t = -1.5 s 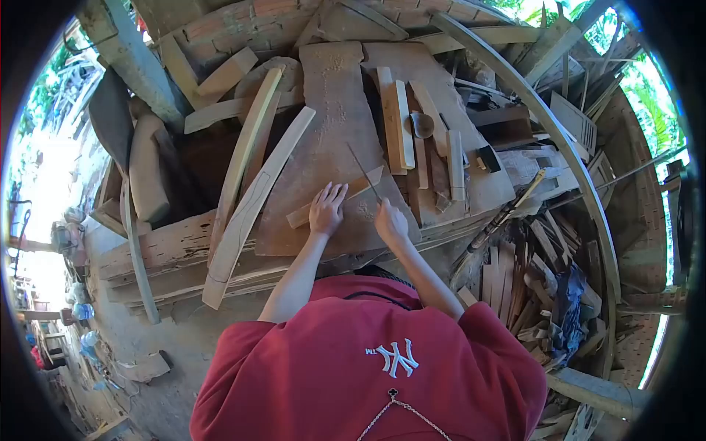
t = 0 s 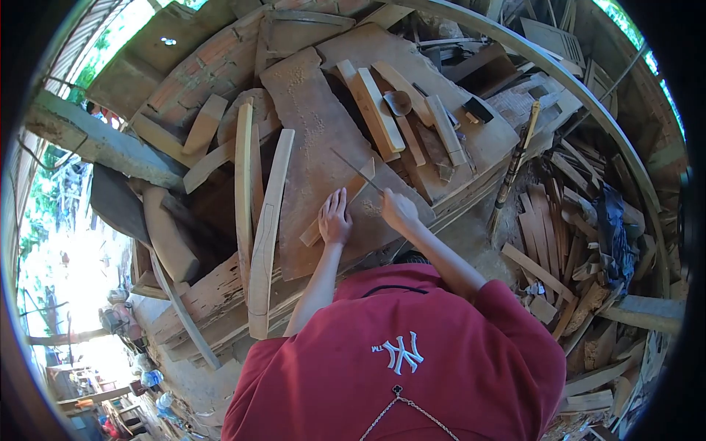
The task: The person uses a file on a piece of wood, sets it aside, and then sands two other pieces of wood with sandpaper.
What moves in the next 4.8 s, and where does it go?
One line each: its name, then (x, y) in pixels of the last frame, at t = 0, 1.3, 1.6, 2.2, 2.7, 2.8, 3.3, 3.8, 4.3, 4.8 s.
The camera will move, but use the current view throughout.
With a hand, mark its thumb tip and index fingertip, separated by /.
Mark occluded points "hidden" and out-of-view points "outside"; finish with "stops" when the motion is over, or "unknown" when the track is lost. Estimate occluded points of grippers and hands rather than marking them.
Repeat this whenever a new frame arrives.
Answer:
long metal file: (359, 173) (384, 195) (351, 166) (369, 182) (374, 183) (370, 179) (366, 176) (361, 169) (388, 195) (363, 171)
right hand: (382, 198)/(388, 199) (409, 223)/(416, 226) (375, 190)/(380, 192) (395, 210)/(401, 211) (391, 209)/(398, 211) (389, 208)/(396, 209) (387, 206)/(393, 207) (381, 197)/(388, 199) (411, 226)/(417, 229) (383, 198)/(388, 200)

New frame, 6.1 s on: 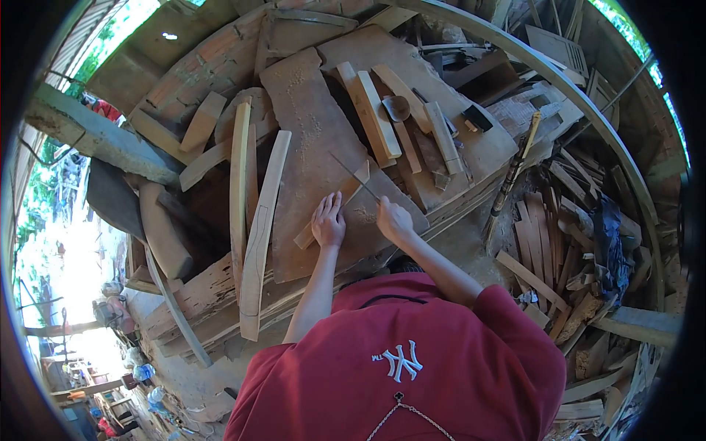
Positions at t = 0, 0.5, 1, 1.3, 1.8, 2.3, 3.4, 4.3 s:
long metal file: (356, 178) (379, 203) (352, 175) (381, 203) (362, 183) (346, 169) (373, 181) (364, 184)
right hand: (378, 204)/(384, 207) (402, 229)/(408, 231) (376, 200)/(382, 202) (402, 232)/(409, 234) (386, 212)/(392, 213) (369, 195)/(376, 197) (395, 213)/(400, 216) (387, 216)/(394, 219)

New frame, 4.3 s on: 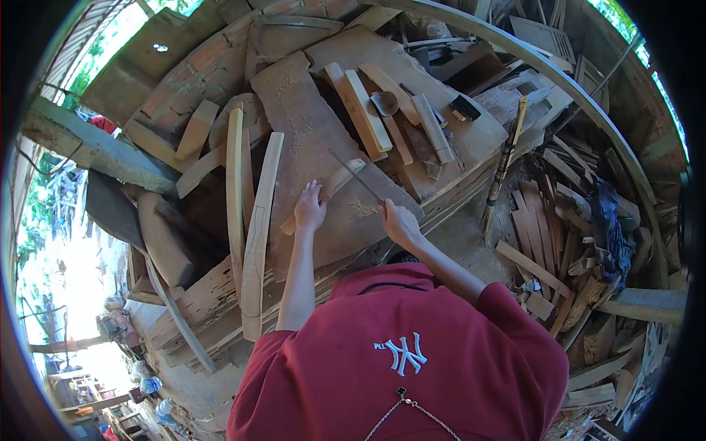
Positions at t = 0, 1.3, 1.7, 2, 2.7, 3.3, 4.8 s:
long metal file: (357, 178) (345, 170) (344, 171) (349, 179) (340, 166) (357, 186) (333, 164)
right hand: (381, 207)/(388, 210) (367, 197)/(374, 199) (368, 196)/(374, 200) (372, 204)/(377, 208) (363, 194)/(370, 196) (379, 215)/(386, 217) (353, 194)/(360, 195)

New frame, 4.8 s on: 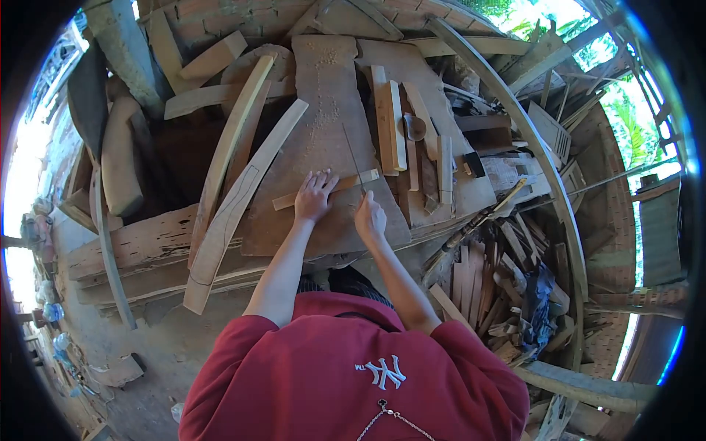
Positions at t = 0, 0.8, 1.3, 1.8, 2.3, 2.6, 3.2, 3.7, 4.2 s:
long metal file: (354, 160) (435, 178) (450, 175) (484, 149) (483, 147) (484, 146) (478, 146) (375, 169) (373, 171)
left hand: (336, 192)/(335, 175) (340, 191)/(337, 175) (293, 206)/(270, 193) (283, 210)/(255, 204) unknown
right hand: (361, 196)/(366, 200) (422, 224)/(421, 219) (447, 211)/(445, 211) (469, 176)/(467, 174) (469, 175)/(466, 172) (469, 174)/(466, 173) (468, 176)/(466, 175) (392, 202)/(394, 208) (388, 205)/(392, 211)

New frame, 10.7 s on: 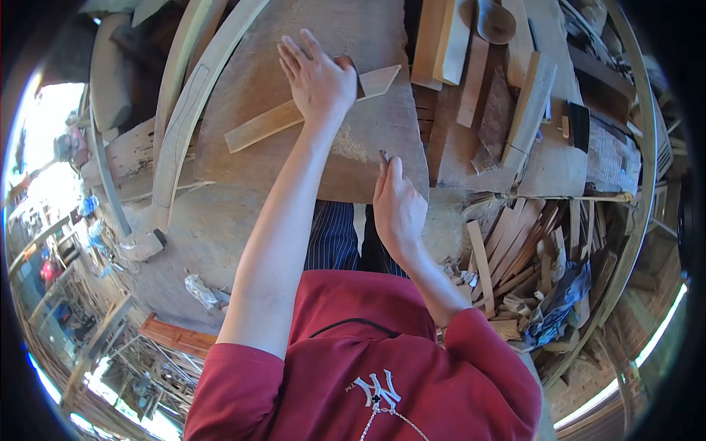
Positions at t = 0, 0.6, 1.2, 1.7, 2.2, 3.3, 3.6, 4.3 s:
long metal file: (366, 110) (358, 81) (366, 96) (370, 125) (369, 121) (495, 120) (532, 127) (543, 45)
short wooden slat with angled tip: (309, 107) (310, 108) (307, 108) (307, 106) (304, 110) (313, 114) (348, 114) (398, 17)
left hand: (336, 56)/(299, 31) (336, 57)/(307, 29) (332, 58)/(298, 34) (331, 57)/(293, 33) (334, 90)/(320, 52) (267, 174)/(269, 147) (295, 170)/(302, 157) (390, 67)/(387, 74)
right hand: (382, 168)/(391, 176) (372, 131)/(378, 131) (375, 153)/(383, 158) (379, 188)/(388, 194) (381, 192)/(386, 192) (476, 177)/(474, 181) (515, 157)/(508, 162) (510, 73)/(517, 79)

